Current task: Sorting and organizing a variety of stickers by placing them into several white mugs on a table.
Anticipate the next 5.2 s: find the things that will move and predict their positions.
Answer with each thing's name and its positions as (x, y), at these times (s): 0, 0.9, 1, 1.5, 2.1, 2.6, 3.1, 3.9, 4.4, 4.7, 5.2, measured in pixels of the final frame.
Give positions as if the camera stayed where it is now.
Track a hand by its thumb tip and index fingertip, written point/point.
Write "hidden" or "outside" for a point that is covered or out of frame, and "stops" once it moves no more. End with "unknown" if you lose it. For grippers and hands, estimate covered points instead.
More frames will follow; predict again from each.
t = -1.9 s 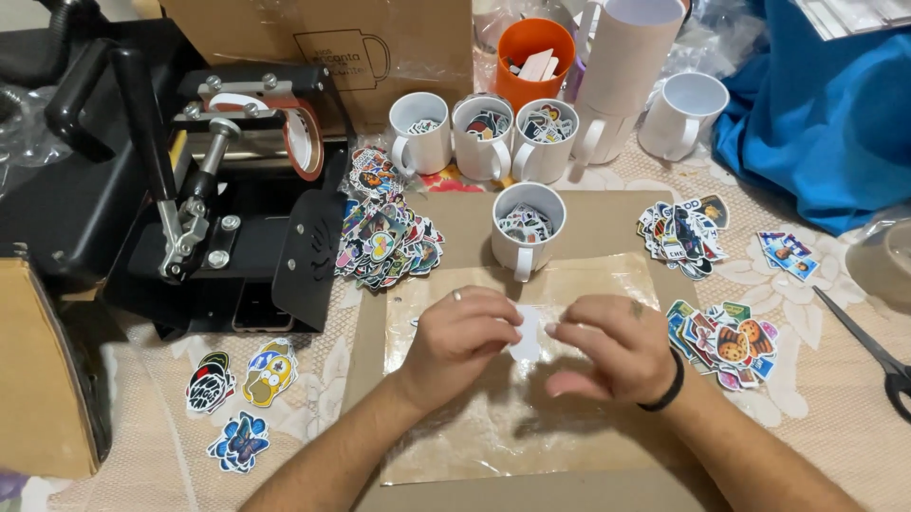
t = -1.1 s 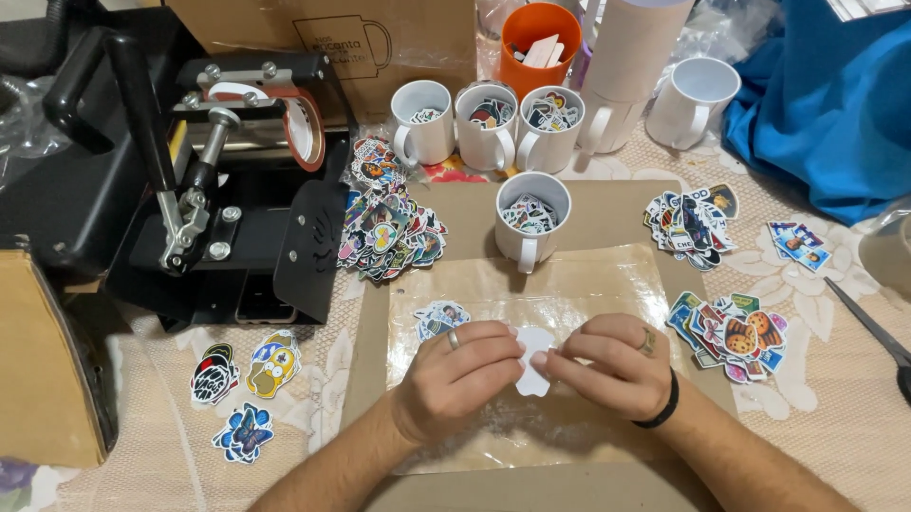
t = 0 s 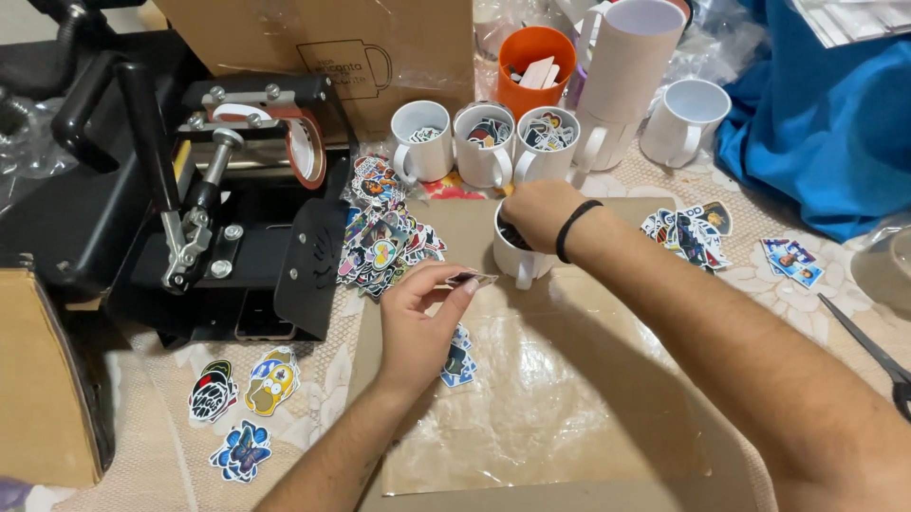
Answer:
dark sticker with white back: (471, 280) (499, 182) (505, 186) (523, 208) (535, 232) (533, 330) (536, 381) (477, 318) (529, 294) (533, 281) (531, 281)
small round dark sticker: hidden (543, 214) (550, 206) (559, 201) (504, 331) (511, 337) (517, 341) (521, 347) (537, 233) hidden hidden
left hand: (474, 281)/(476, 271) (499, 190)/(503, 152) (510, 197)/(520, 163) (535, 211)/(541, 199) (516, 232)/(526, 237) (523, 355)/(527, 343) (523, 397)/(535, 388) (480, 328)/(474, 304) (542, 303)/(531, 288) (538, 288)/(525, 278) (533, 282)/(534, 272)
right hand: (519, 224)/(522, 223) (561, 212)/(558, 204) (570, 210)/(568, 199) (569, 202)/(569, 193) (565, 220)/(548, 210) (527, 358)/(526, 325) (513, 361)/(497, 345) (519, 358)/(519, 342) (538, 207)/(540, 192) (553, 268)/(570, 261) (542, 292)/(542, 277)

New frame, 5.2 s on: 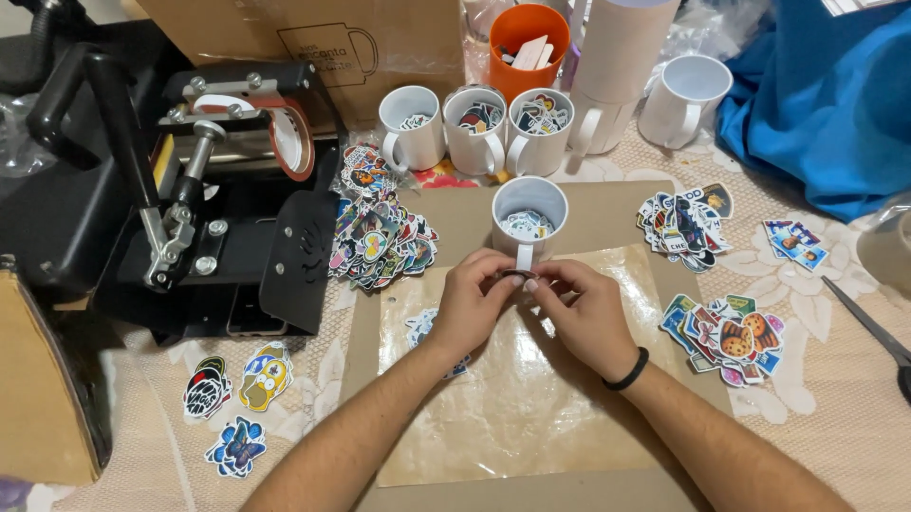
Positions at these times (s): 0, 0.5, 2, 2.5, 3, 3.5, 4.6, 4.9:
white mug: (528, 220) (528, 220) (559, 174) (559, 177) (559, 177) (559, 177) (500, 82) (451, 171)
dark sticker with white back: (520, 274) (517, 272) (555, 221) (557, 225) (554, 223) (572, 171) hidden hidden
left hand: (521, 276)/(521, 266) (522, 282)/(522, 257) (433, 277)/(438, 267) (433, 277)/(439, 267) (433, 278)/(439, 268) (432, 278)/(438, 269) (436, 281)/(441, 272) (438, 284)/(445, 275)
right hand: (530, 286)/(529, 271) (532, 283)/(532, 274) (605, 189)/(583, 164) (561, 228)/(583, 222) (559, 224)/(569, 229) (581, 159)/(586, 144) (513, 137)/(520, 93) (467, 207)/(464, 168)

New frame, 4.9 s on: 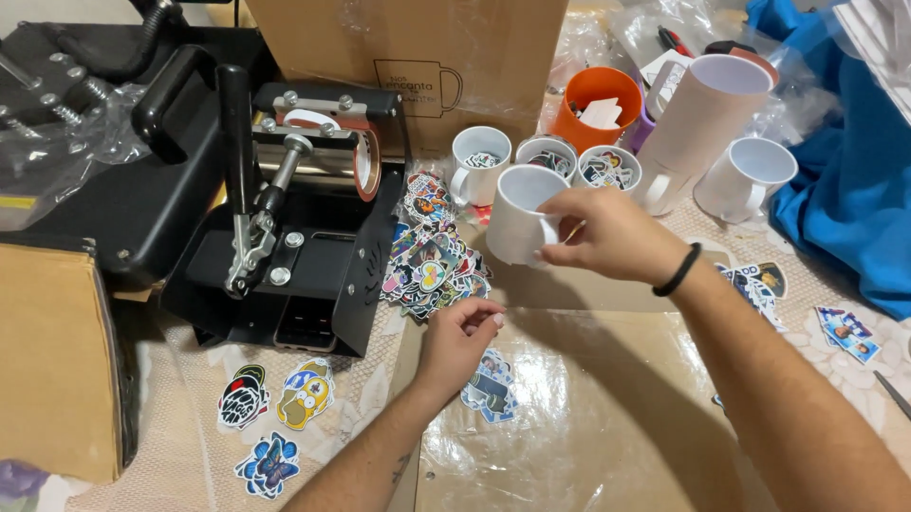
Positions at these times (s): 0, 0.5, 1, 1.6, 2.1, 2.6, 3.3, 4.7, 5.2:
white mug: (525, 213) (505, 202) stops
white mug: hidden hidden hidden hidden hidden hidden outside outside (619, 432)
colorful sticker pile with cookie sticker: (831, 461) (831, 461) (831, 461) outside outside outside (803, 434) (826, 383) hidden
left hand: (496, 322)/(503, 313) (499, 323)/(505, 314) (556, 363)/(561, 353) (746, 381)/(709, 344) (822, 416)/(772, 389) (763, 407)/(726, 356) (643, 368)/(650, 326) outside (559, 470)/(563, 481)
right hand: (542, 251)/(540, 213) (547, 258)/(536, 199) (882, 409)/(883, 377) (777, 455)/(844, 408) (752, 454)/(811, 411) (815, 465)/(888, 388) (664, 374)/(646, 356) (675, 370)/(665, 351) (725, 427)/(731, 406)

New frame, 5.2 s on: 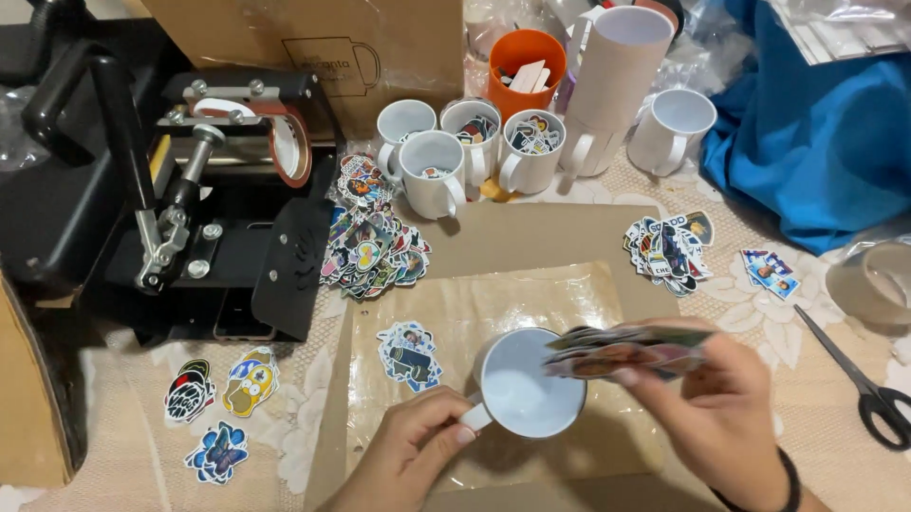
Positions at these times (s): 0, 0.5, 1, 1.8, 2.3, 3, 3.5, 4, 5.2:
white mug: (530, 383) (523, 362) (517, 358) (520, 369) (518, 361) (500, 336) (511, 354) (499, 229) (556, 222)
colorful sticker pile with cookie sticker: (623, 351) (525, 360) (512, 356) (516, 366) (516, 355) (500, 336) (511, 353) (497, 219) (555, 220)
left hand: (470, 423)/(479, 433) (475, 417)/(482, 427) (473, 412)/(480, 424) (473, 418)/(482, 426) (477, 407)/(488, 410) (468, 389)/(480, 391) (476, 403)/(486, 404) (478, 262)/(490, 263) (528, 258)/(537, 262)
right hand: (623, 367)/(628, 347) (533, 384)/(529, 330) (542, 385)/(534, 343) (562, 482)/(510, 392) (532, 339)/(509, 318) outside (537, 357)/(541, 338) (617, 244)/(609, 241) (596, 141)/(657, 88)

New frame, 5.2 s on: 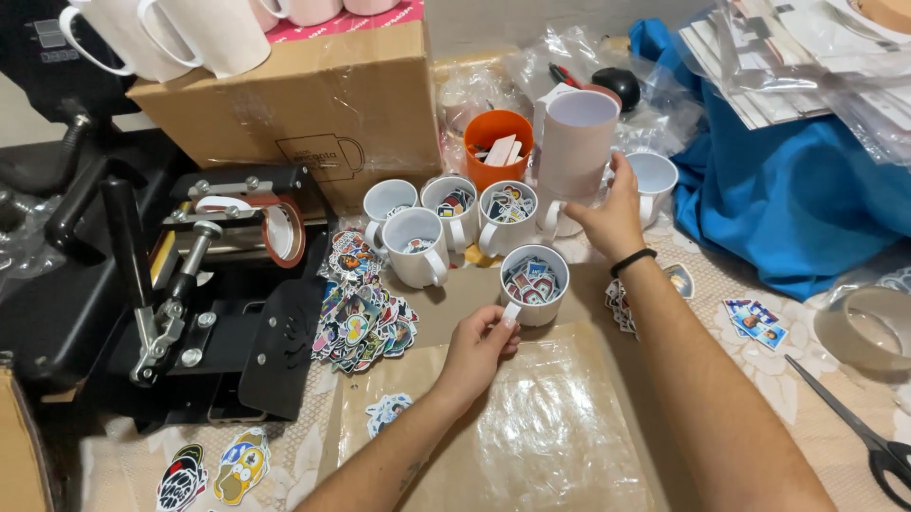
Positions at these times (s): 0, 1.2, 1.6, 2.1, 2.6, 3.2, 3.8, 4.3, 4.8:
white mug: (534, 284) (532, 282) (534, 282) (535, 281) (535, 282) (537, 270) (578, 215) (571, 220) (571, 220)
white ceramic mug: (564, 210) (564, 210) (564, 210) (564, 210) (567, 193) (658, 213) (678, 438) (562, 442) (538, 438)
stack of pale pink mugs: (575, 142) (689, 100) (665, 128) (661, 139) stops
colorful sticker pile with cookie sticker: (534, 282) (533, 280) (535, 280) (536, 279) (535, 279) (536, 266) (576, 209) stops
small blue and white sticker pile: (387, 414) (387, 414) (387, 414) (387, 414) (387, 414) (387, 414) (387, 414) (387, 414) (403, 432)
left hand: (510, 320)/(520, 324) (513, 320)/(519, 324) (511, 322)/(517, 320) (511, 322)/(518, 321) (511, 320)/(518, 320) (524, 307)/(532, 308) (577, 245)/(575, 244) (321, 422)/(337, 405) (416, 461)/(379, 405)
right hand: (566, 205)/(617, 154) (650, 127)/(733, 69) (628, 155)/(701, 106) (631, 168)/(712, 126) (572, 210)/(566, 196) (697, 246)/(689, 235) (746, 510)/(710, 470) (625, 508)/(584, 467) (594, 473)/(564, 420)

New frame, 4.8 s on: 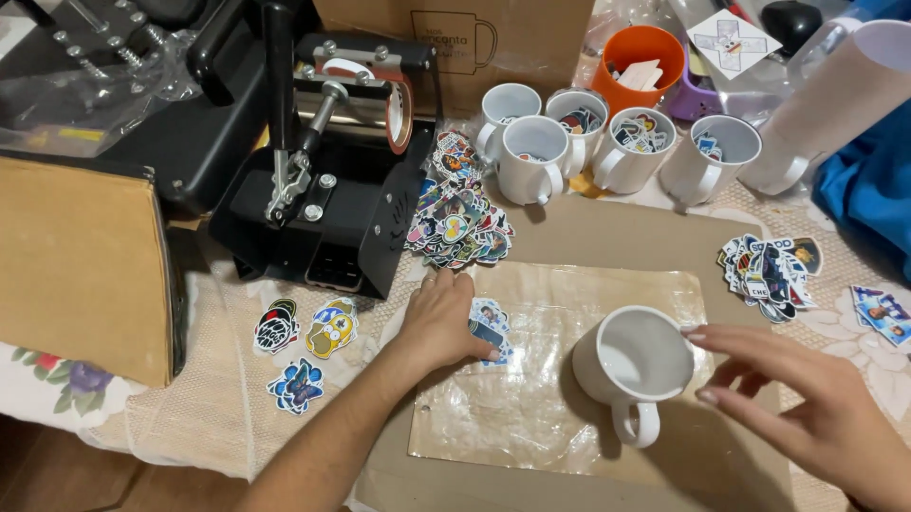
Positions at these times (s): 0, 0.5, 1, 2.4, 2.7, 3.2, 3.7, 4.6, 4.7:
white ceramic mug: (633, 364) (633, 364) (633, 364) (633, 364) (633, 364) (635, 366) (611, 358) outside outside
small blue and white sticker pile: (487, 330) (502, 336) (508, 341) hidden hidden hidden (624, 360) hidden hidden
left hand: (497, 358)/(468, 301) (490, 346)/(499, 310) (507, 347)/(511, 335) (625, 372)/(631, 379) (629, 363)/(628, 374) (625, 364)/(641, 368) (562, 355)/(574, 341) (780, 299)/(752, 226) (778, 299)/(758, 235)
right hand: (707, 400)/(686, 344) (700, 329)/(694, 323) (696, 336)/(690, 331) (734, 328)/(727, 323) (719, 324)/(717, 322) (705, 358)/(706, 345) (609, 413)/(638, 412) outside outside

